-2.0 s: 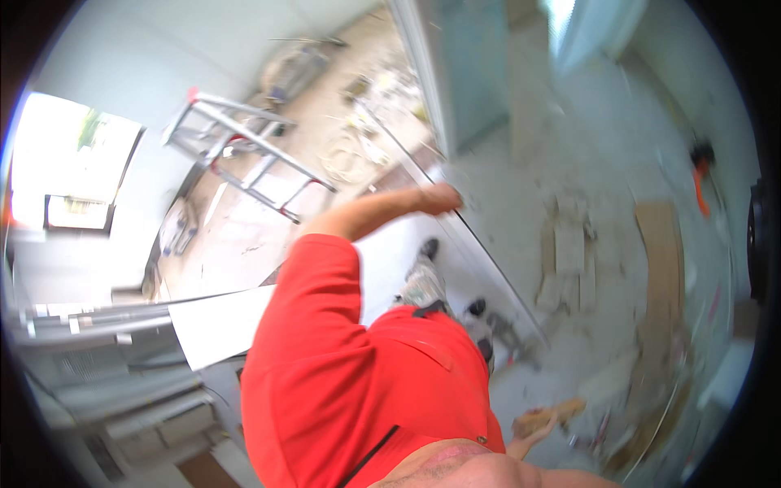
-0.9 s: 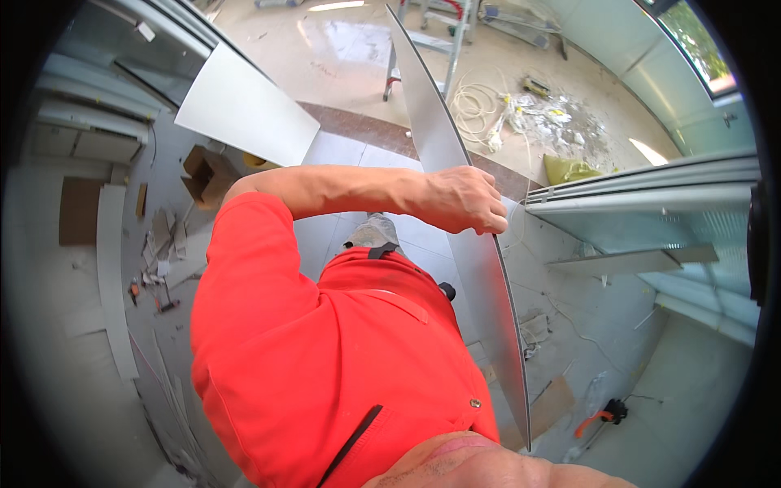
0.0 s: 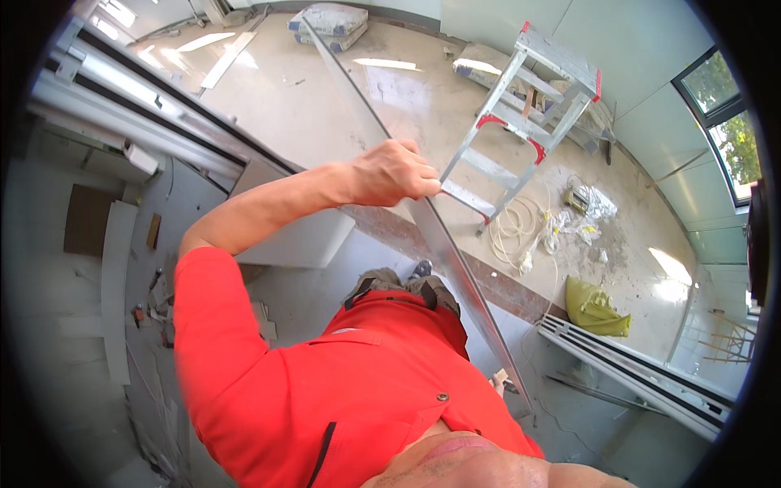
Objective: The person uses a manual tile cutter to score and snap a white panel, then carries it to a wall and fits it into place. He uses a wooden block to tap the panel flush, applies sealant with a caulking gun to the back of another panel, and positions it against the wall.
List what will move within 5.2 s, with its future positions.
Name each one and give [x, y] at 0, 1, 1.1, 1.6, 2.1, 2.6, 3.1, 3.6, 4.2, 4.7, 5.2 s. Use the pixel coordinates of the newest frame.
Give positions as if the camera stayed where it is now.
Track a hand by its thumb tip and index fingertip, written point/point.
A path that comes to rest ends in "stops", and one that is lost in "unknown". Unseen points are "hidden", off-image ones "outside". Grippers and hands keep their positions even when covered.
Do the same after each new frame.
large white wall panel: [421, 213] [322, 8] [318, 2] outside outside outside outside [317, 7] [329, 5] outside outside
wooden hand plane: [500, 383] hidden hidden [437, 13] outside outside outside [312, 4] [321, 11] stops
left hand: [420, 190]/[416, 190] outside outside outside outside outside outside outside outside outside outside
right hand: [492, 380]/[496, 375] [429, 131]/[429, 140] [420, 121]/[420, 132] [437, 17]/[441, 26] outside outside outside [328, 5]/[321, 2] [348, 5]/[344, 6] outside outside

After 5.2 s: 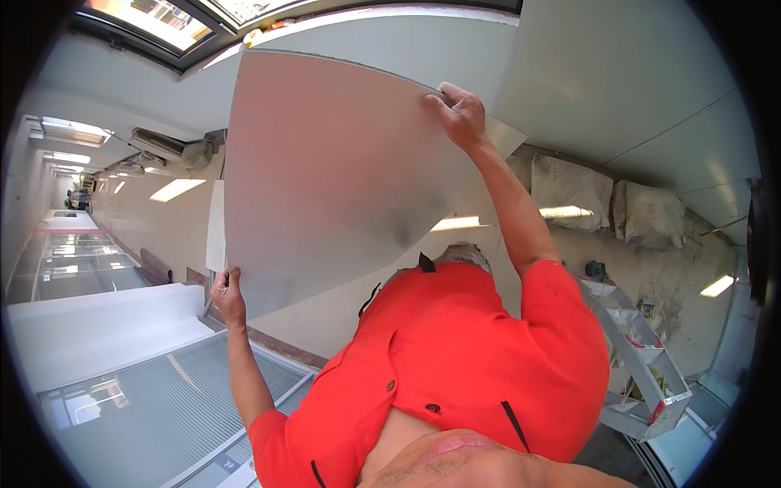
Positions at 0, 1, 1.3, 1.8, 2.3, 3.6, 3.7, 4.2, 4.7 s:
large white wall panel: [342, 171] [339, 196] [336, 174] [452, 127] [517, 65] [451, 56] [453, 50] [405, 47] [387, 50]
left hand: [236, 268]/[236, 273] [448, 139]/[430, 124] [223, 196]/[215, 193] [276, 124]/[279, 129] outside/[384, 4] [395, 45]/[387, 36] [383, 45]/[375, 38] [318, 52]/[316, 48] [306, 50]/[302, 48]
right hand: [420, 97]/[453, 112] [495, 138]/[513, 135] [501, 126]/[526, 127] [614, 146]/[623, 147] [615, 227]/[619, 226] [585, 89]/[589, 81] [568, 86]/[571, 78] [466, 48]/[465, 48] [431, 35]/[435, 38]

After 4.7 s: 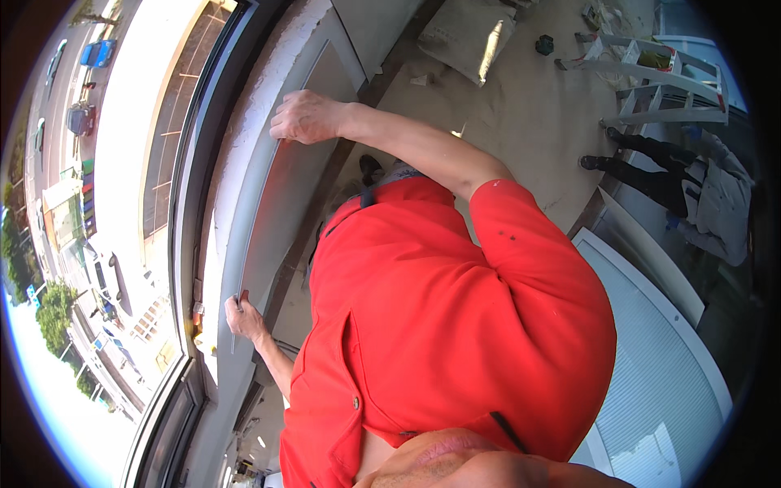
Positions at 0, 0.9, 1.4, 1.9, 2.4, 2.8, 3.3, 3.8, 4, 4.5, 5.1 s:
large white wall panel: [278, 201] [292, 175] [290, 173] [282, 170] [285, 169] [288, 172] [285, 163] [280, 182] [279, 209] [264, 221] [281, 167]
left hand: [243, 294]/[239, 299] [238, 273]/[234, 281] [235, 272]/[232, 276] [230, 267]/[225, 272] [227, 266]/[222, 271] [225, 264]/[218, 271] [225, 266]/[219, 273] [229, 253]/[224, 258] [237, 255]/[220, 266] [219, 299]/[224, 308] [222, 297]/[227, 297]
right hand: [284, 140]/[290, 136] [279, 113]/[286, 111] [282, 106]/[287, 106] [281, 96]/[287, 94] [281, 91]/[287, 92] [281, 88]/[287, 91] [280, 94]/[287, 95] [292, 81]/[290, 78] [293, 81]/[289, 78] [299, 71]/[296, 68] [292, 90]/[295, 83]

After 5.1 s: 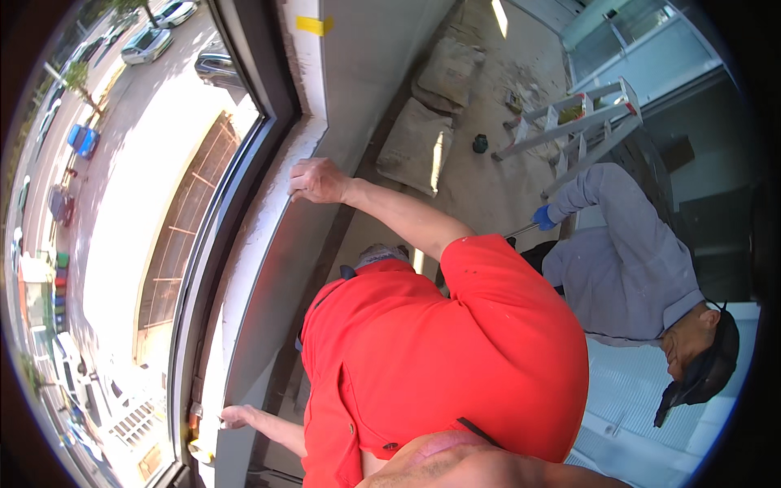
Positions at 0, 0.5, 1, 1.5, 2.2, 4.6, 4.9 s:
large white wall panel: [278, 274] [269, 283] [290, 267] [299, 246] [303, 265] [553, 183] [565, 122]
left hand: [214, 406]/[218, 408] [205, 411]/[210, 417] [231, 330]/[203, 327] [259, 279]/[254, 275] [272, 262]/[269, 256] [507, 292]/[509, 295] [530, 229]/[531, 230]
right hand: [294, 200]/[297, 194] [291, 201]/[294, 196] [291, 201]/[300, 203] [292, 206]/[295, 206] [316, 160]/[311, 156] [525, 105]/[527, 100] [545, 49]/[546, 44]

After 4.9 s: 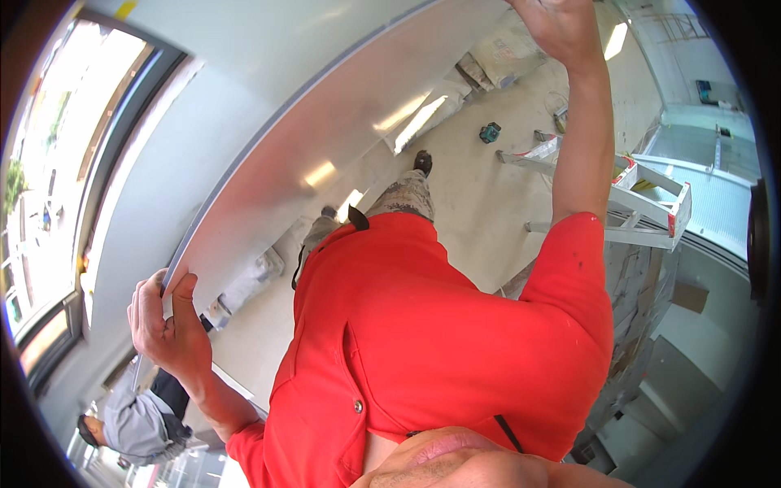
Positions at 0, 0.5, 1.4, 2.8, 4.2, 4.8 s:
large white wall panel: [323, 152] [420, 38] outside [394, 4] stops
left hand: [187, 273]/[171, 276] outside outside [509, 26]/[489, 10] [584, 1]/[575, 0] [628, 38]/[625, 43]
right hand: outside outside [511, 201]/[516, 201] [585, 97]/[582, 98] [622, 5]/[620, 6] outside

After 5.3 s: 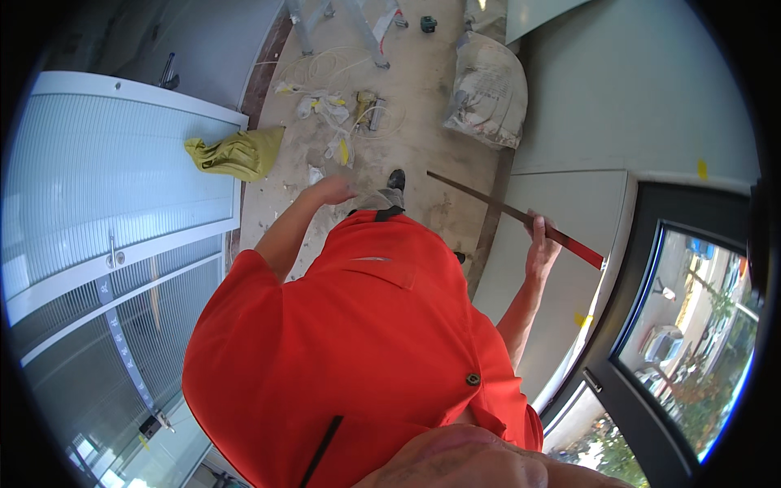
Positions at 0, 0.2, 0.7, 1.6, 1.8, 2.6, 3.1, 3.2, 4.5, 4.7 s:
bronze metal trim strip: [519, 216] [505, 146] [490, 59] outside outside outside outside outside outside outside
bronze metal trim strip: [519, 216] [503, 143] [482, 49] outside outside outside hidden hidden hidden hidden
left hand: [355, 196]/[352, 190] [373, 159]/[370, 139] [406, 58]/[407, 56] outside outside outside unknown
right hand: [541, 219]/[534, 215] [540, 129]/[531, 129] outside unknown

